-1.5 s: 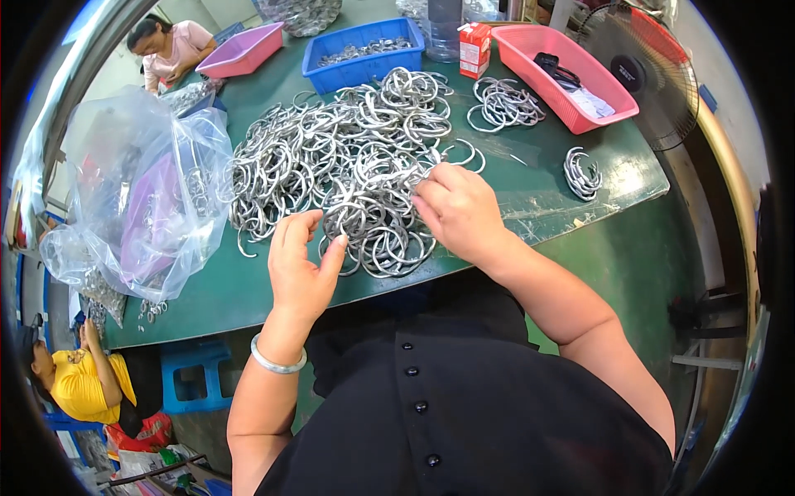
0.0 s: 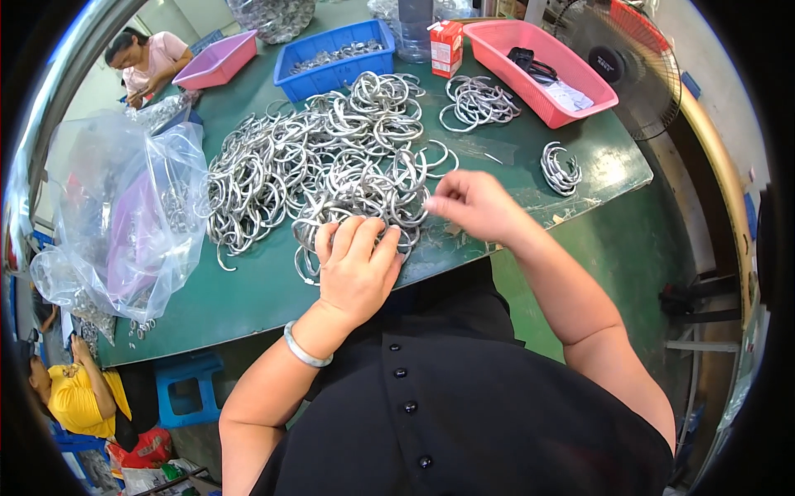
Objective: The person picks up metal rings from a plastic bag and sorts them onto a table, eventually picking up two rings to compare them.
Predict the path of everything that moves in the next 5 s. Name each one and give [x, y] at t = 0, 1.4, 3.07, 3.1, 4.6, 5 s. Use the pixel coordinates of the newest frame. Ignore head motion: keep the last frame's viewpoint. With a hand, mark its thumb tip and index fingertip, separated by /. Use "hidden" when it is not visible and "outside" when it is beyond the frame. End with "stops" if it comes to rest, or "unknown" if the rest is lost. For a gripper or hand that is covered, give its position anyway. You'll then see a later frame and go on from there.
left hand: [396, 256]/[396, 233] [371, 232]/[377, 218] [417, 215]/[416, 208] [417, 213]/[417, 207] [407, 207]/[413, 193] [405, 206]/[408, 190]
right hand: [423, 202]/[437, 204] [410, 142]/[417, 147] [440, 169]/[441, 177] [441, 169]/[441, 177] [449, 182]/[454, 189] [456, 198]/[458, 192]

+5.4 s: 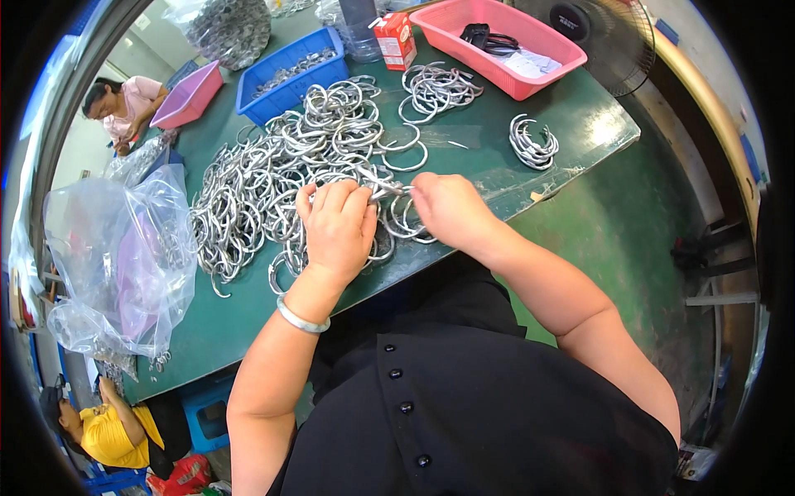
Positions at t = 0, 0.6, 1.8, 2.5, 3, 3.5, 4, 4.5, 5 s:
silver open metal ring: [400, 191] [369, 253] [314, 286] [316, 295] [323, 304] [288, 327] [268, 338] [261, 345] [254, 342]
silver open metal ring: hidden hidden [377, 224] [383, 222] [324, 298] [286, 320] [263, 331] [256, 338] [252, 336]
silver open metal ring: hidden hidden hidden hidden hidden hidden hidden [290, 279] [276, 268]
left hand: [371, 205]/[370, 193] [391, 279]/[380, 260] [296, 300]/[319, 285] [308, 304]/[328, 297] [347, 318]/[345, 295] [287, 332]/[293, 319] [255, 345]/[260, 341] [251, 353]/[256, 349] [254, 352]/[256, 349]
right hand: [416, 192]/[425, 195] [370, 248]/[369, 252] [386, 227]/[388, 223] [367, 214]/[383, 215] [330, 294]/[340, 293] [279, 302]/[281, 308] [280, 276]/[272, 274] [286, 284]/[284, 283] [277, 272]/[276, 269]

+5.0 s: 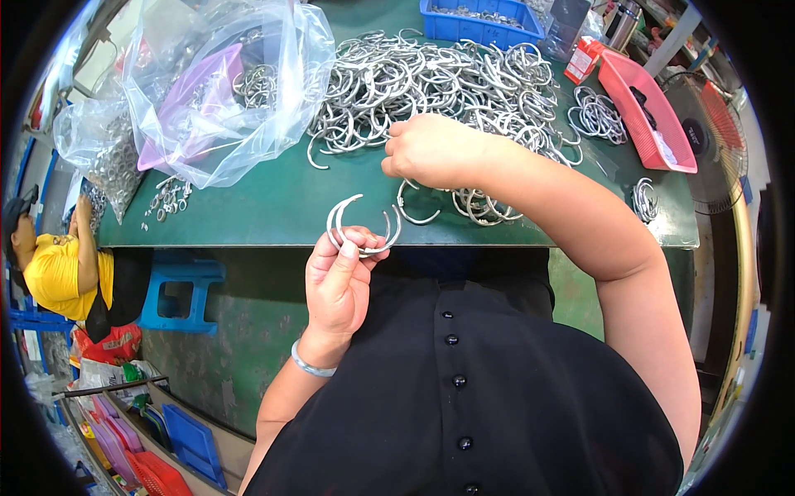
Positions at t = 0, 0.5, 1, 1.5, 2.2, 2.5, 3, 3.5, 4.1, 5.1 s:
silver open metal ring: [360, 231] [332, 224] [320, 229] [321, 233] [320, 229] [321, 240] [330, 239] [346, 234] [331, 235] [335, 233]
silver open metal ring: [360, 223] [351, 216] [342, 215] [347, 218] [345, 214] [351, 220] [338, 234] [352, 228] [338, 229] [339, 230]
silver open metal ring: [410, 167] [417, 130] [445, 235] [442, 243] [441, 240] [443, 241] [432, 238] [372, 215] [353, 219] [343, 230]
silver open metal ring: [417, 203] [417, 203] [417, 203] [417, 203] [417, 203] [417, 203] [417, 203] [417, 203] [417, 200] [398, 185]
left hand: [350, 243]/[358, 240] [339, 240]/[344, 230] [339, 243]/[341, 227] [341, 248]/[344, 227] [337, 242]/[344, 226] [362, 254]/[361, 236] [368, 253]/[359, 231] [345, 233]/[359, 235] [322, 232]/[338, 238] [322, 227]/[335, 232]
right hand: [409, 172]/[409, 169] [414, 110]/[407, 103] [433, 211]/[431, 203] [412, 231]/[392, 223] [413, 232]/[389, 222] [412, 234]/[387, 222] [412, 218]/[400, 214] [411, 204]/[399, 206] [443, 226]/[436, 223] [428, 221]/[424, 212]

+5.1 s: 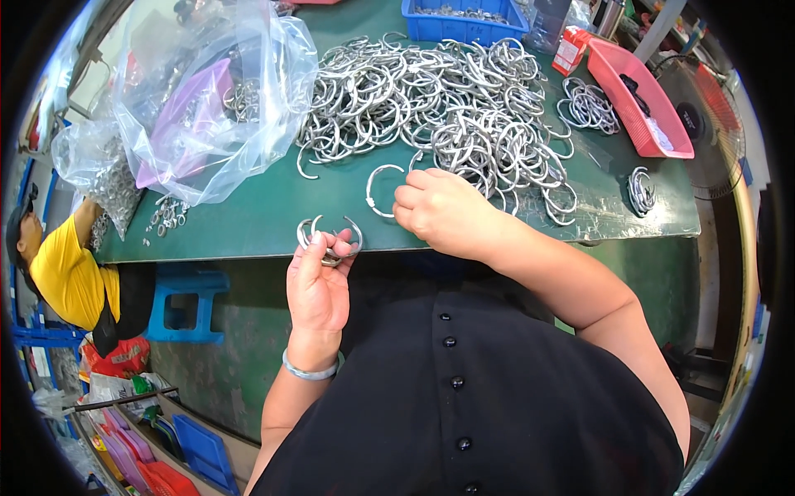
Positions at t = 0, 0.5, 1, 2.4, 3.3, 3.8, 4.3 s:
silver open metal ring: [327, 242] [357, 246] [277, 210] hidden hidden hidden hidden
silver open metal ring: [330, 239] [359, 243] [280, 207] hidden hidden hidden hidden
silver open metal ring: [334, 239] [364, 244] [284, 209] hidden hidden hidden hidden
silver open metal ring: [388, 191] [362, 226] [279, 197] hidden hidden hidden hidden
silver open metal ring: hidden hidden hidden [455, 105] [450, 88] [411, 117] [398, 142]
left hand: [313, 237]/[327, 241] [344, 240]/[351, 234] [264, 214]/[275, 199] [418, 158]/[424, 149] [419, 144]/[425, 132] [398, 115]/[411, 113] [402, 149]/[405, 140]
right hand: [418, 225]/[414, 217] [431, 245]/[409, 233] [457, 222]/[440, 209] [465, 112]/[461, 102] [469, 88]/[468, 85] [427, 109]/[419, 103] [396, 118]/[382, 108]

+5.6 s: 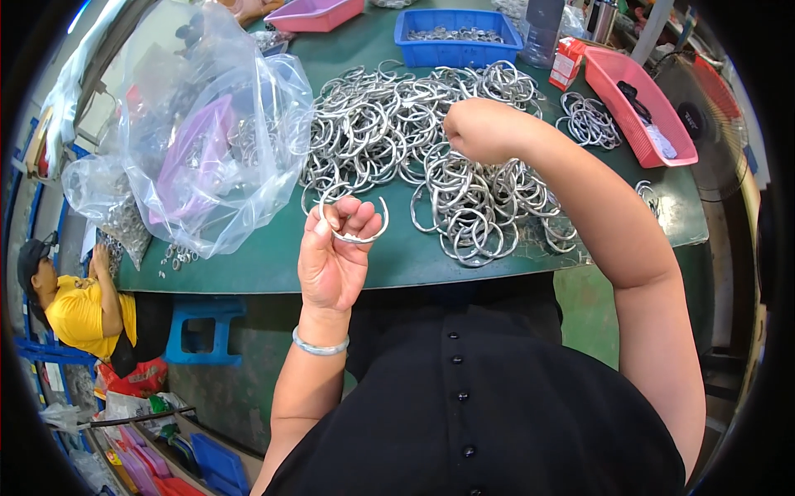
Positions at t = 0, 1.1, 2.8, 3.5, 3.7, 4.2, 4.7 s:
silver open metal ring: [354, 221] [362, 242] [385, 237] [374, 250] [372, 255] [369, 264] [375, 275]
silver open metal ring: hidden [398, 186] [410, 215] [404, 236] [402, 238] [399, 248] [401, 255]
left hand: [321, 219]/[330, 225] [348, 234]/[348, 238] [394, 227]/[385, 230] [391, 254]/[379, 256] [392, 260]/[378, 263] [392, 270]/[375, 274] [402, 287]/[381, 293]
right hand: [462, 143]/[464, 145] [419, 182]/[418, 185] [456, 227]/[450, 205] [446, 246]/[446, 226] [440, 250]/[437, 230] [434, 258]/[425, 229] [434, 269]/[426, 233]

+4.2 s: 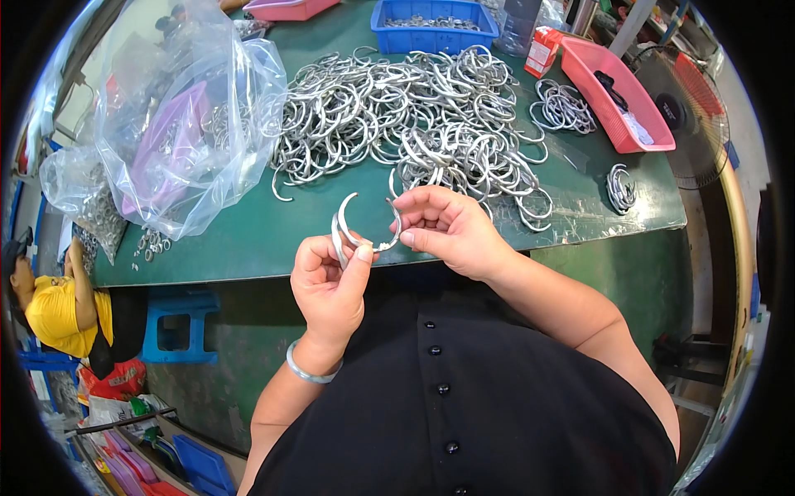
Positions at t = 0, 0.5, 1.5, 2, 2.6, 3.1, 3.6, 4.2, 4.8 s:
silver open metal ring: [340, 242] [346, 253] [333, 252] [326, 251] [328, 255] [329, 256] [339, 263] [351, 272] [331, 265]
silver open metal ring: [370, 226] [372, 232] [367, 232] [372, 239] [375, 240] [369, 241] [366, 244] [377, 255] [363, 256]
left hand: [364, 248]/[346, 252] [375, 265]/[352, 271] unknown
right hand: [407, 236]/[397, 207] [407, 246]/[398, 209] [404, 232]/[397, 223] [407, 250]/[406, 233] [406, 251]/[406, 237] [400, 251]/[387, 233] [398, 258]/[382, 235] [396, 271]/[381, 244] [396, 258]/[379, 241]

